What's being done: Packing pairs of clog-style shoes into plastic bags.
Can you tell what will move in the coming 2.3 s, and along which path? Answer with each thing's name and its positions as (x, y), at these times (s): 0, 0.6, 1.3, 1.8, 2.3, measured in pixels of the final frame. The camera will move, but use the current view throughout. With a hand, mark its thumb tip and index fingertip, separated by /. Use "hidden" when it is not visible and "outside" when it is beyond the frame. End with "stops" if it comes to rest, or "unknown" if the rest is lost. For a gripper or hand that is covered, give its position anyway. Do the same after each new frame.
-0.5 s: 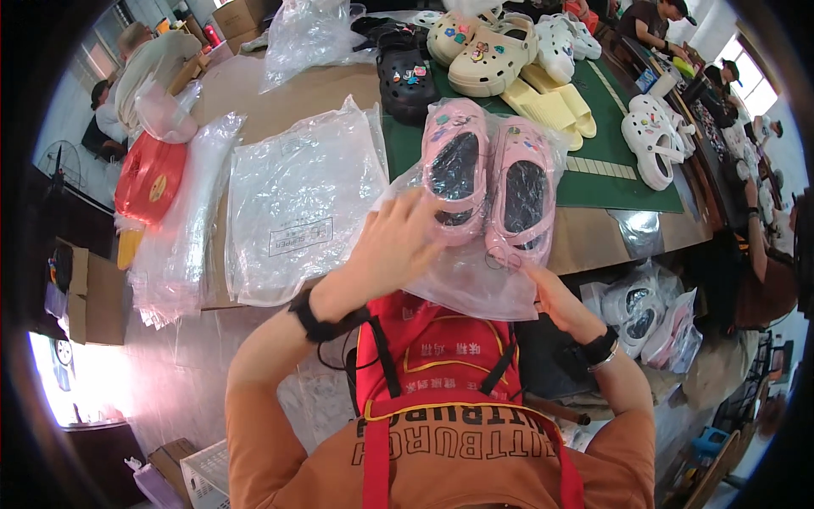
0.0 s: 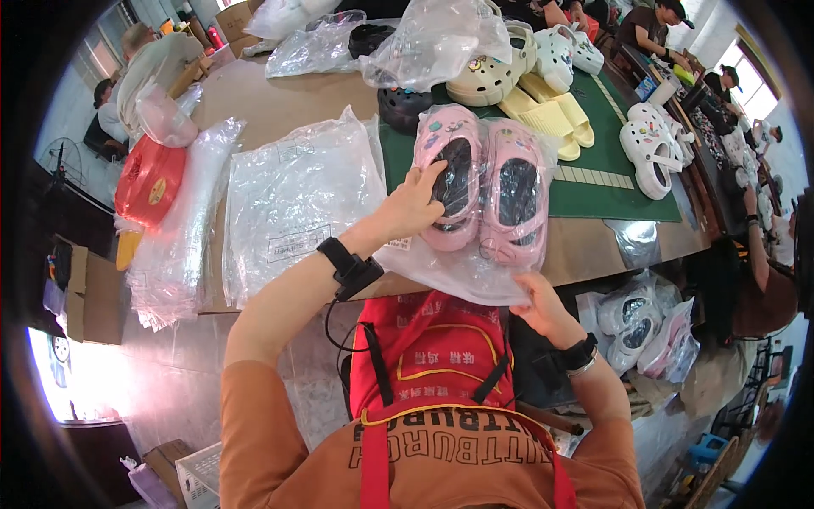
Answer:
pair of pink clogs in a clear plastic bag: (481, 193) (488, 190) (589, 249) (710, 222) (716, 296)
left hand: (434, 203)/(440, 164) (388, 225)/(376, 182) (355, 270)/(346, 234) (357, 268)/(353, 232) (353, 277)/(345, 241)
right hand: (517, 270)/(509, 273) (513, 260)/(496, 261) (649, 311)/(631, 315) (715, 276)/(706, 258) (715, 304)/(707, 301)

